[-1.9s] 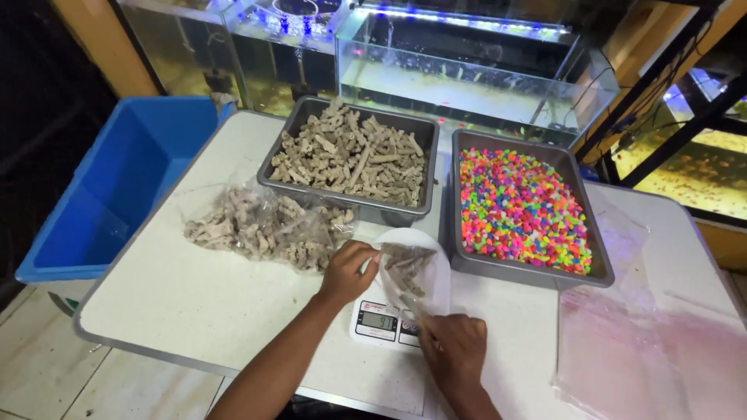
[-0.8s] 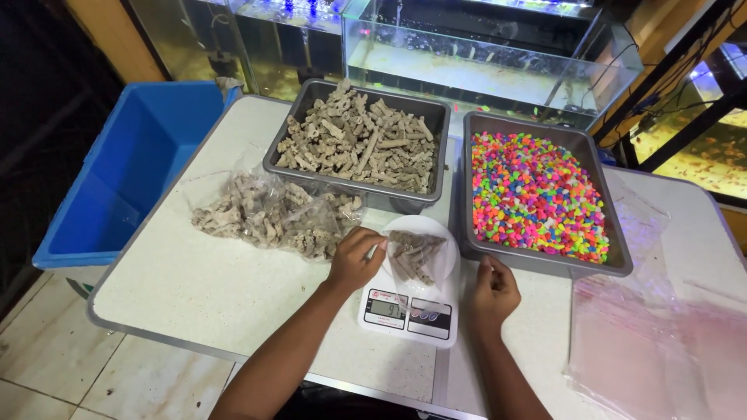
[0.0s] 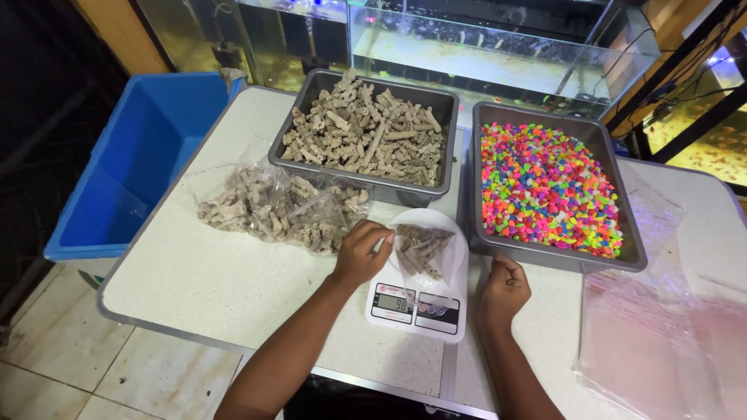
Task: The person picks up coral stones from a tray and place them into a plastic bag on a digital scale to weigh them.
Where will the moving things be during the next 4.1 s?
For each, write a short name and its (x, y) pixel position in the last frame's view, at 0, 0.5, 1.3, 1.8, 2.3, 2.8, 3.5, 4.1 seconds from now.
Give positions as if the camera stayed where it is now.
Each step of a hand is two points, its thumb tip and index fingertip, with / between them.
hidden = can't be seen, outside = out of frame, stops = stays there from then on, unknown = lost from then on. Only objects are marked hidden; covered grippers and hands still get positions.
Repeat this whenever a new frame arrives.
left hand: (392, 234)/(394, 233) (386, 209)/(387, 208) (326, 160)/(335, 156) (348, 159)/(346, 145) (358, 152)/(358, 146) (414, 285)/(413, 278) (426, 276)/(428, 285) (380, 227)/(377, 225)
right hand: (499, 259)/(497, 254) (497, 261)/(495, 255) (496, 263)/(493, 257) (495, 267)/(491, 257) (495, 264)/(491, 258) (484, 269)/(480, 266) (487, 266)/(484, 264) (490, 265)/(487, 263)

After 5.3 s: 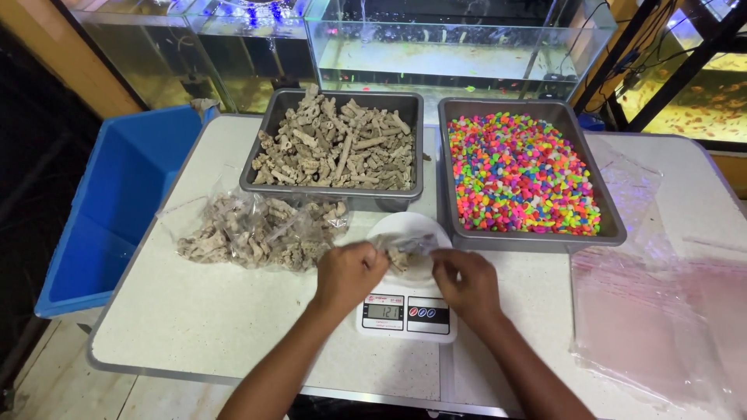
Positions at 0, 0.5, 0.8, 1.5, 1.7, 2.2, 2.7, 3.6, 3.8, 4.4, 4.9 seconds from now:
clear plastic bag of coral stones: (405, 255) (406, 245) (407, 256) (412, 246) (412, 246) (413, 243) (407, 236) (407, 237) (408, 241) (409, 249) (409, 249)
left hand: (386, 258)/(373, 271) (394, 225)/(383, 225) (408, 294)/(401, 219) (414, 270)/(406, 218) (423, 274)/(396, 204) (411, 261)/(401, 213) (405, 263)/(396, 209) (412, 258)/(387, 208) (409, 272)/(389, 213) (398, 261)/(398, 226) (397, 280)/(388, 227)
right hand: (436, 263)/(432, 258) (436, 215)/(436, 209) (460, 214)/(451, 206) (416, 266)/(435, 230) (415, 269)/(435, 223) (407, 272)/(424, 249) (420, 259)/(430, 242) (424, 256)/(433, 237) (423, 260)/(432, 243) (423, 271)/(431, 242) (438, 273)/(436, 245)

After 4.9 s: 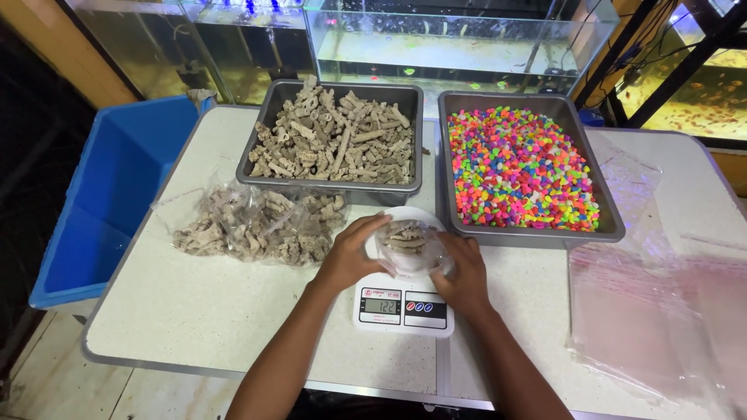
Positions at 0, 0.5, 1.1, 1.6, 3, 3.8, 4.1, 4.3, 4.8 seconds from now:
left hand: (395, 272)/(387, 220) (358, 242)/(373, 214) (343, 211)/(350, 199) (305, 164)/(297, 147) (385, 231)/(391, 229) (360, 227)/(365, 219) (335, 177)/(337, 172) (327, 153)/(324, 150) (329, 149)/(320, 156)
right hand: (437, 266)/(435, 238) (467, 253)/(456, 241) (473, 252)/(465, 242) (476, 252)/(468, 244) (476, 251)/(467, 243) (473, 250)/(467, 243) (474, 256)/(467, 246) stops

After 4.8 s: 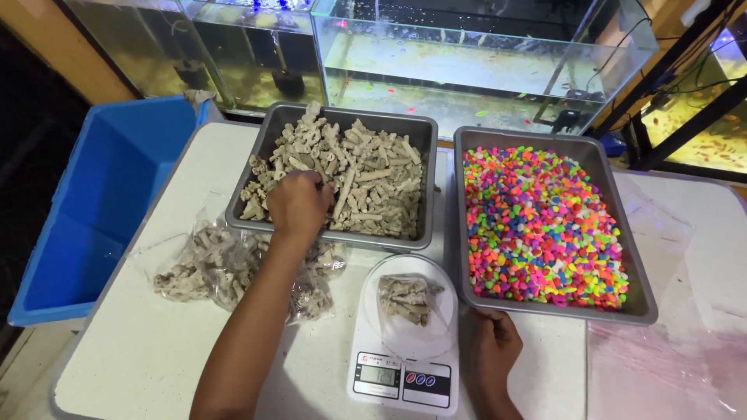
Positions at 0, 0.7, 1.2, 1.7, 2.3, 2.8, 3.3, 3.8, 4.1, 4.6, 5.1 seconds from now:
small beige coral piece: hidden (383, 328) (406, 330) hidden hidden hidden hidden hidden hidden hidden hidden
beige coral stick: hidden hidden hidden hidden hidden hidden hidden hidden (327, 158) (338, 187) (409, 348)
left hand: (330, 187)/(319, 194) (374, 339)/(378, 322) (403, 331)/(406, 323) (379, 311)/(377, 307) (353, 279)/(354, 280) (362, 279)/(363, 282) (337, 194)/(331, 192) (339, 172)/(321, 163) (331, 160)/(324, 151) (331, 189)/(333, 193) (414, 347)/(414, 339)

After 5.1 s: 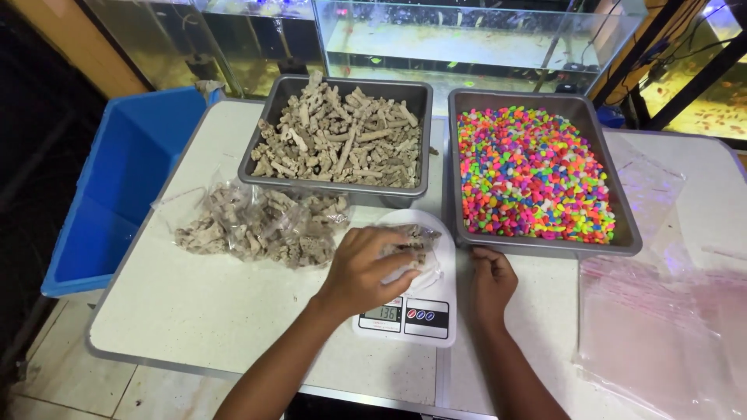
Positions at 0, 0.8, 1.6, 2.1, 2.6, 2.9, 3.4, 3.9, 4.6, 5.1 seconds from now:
beige coral stick: hidden hidden hidden hidden hidden hidden hidden (366, 173) (406, 257) hidden
left hand: (412, 267)/(412, 258) (364, 251)/(364, 250) (368, 255)/(368, 252) (348, 181)/(346, 179) (321, 128)/(311, 128) (310, 128)/(314, 131) (319, 134)/(315, 138) (352, 170)/(353, 163) (406, 270)/(415, 271) (386, 259)/(387, 264)

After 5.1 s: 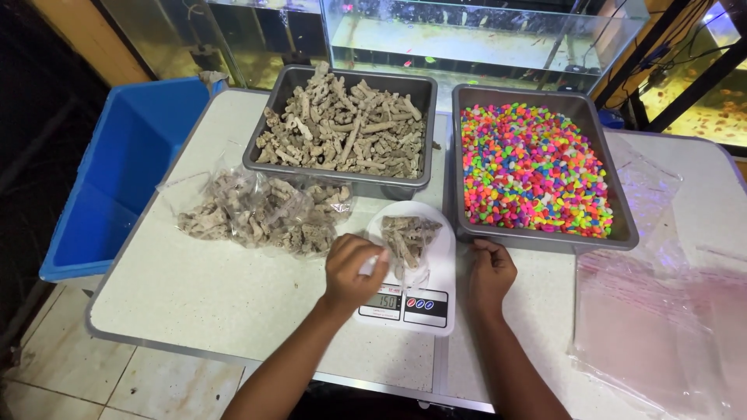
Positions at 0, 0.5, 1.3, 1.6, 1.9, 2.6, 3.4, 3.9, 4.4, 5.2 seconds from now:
pale coral stick: hidden hidden hidden hidden (302, 124) (314, 128) (406, 258) (411, 255) hidden hidden
left hand: (387, 249)/(388, 253) (367, 234)/(367, 246) (343, 175)/(342, 173) (306, 129)/(301, 143) (321, 128)/(300, 151) (321, 138)/(314, 153) (411, 261)/(396, 259) (434, 271)/(401, 254) (399, 241)/(385, 243) (403, 293)/(423, 218)

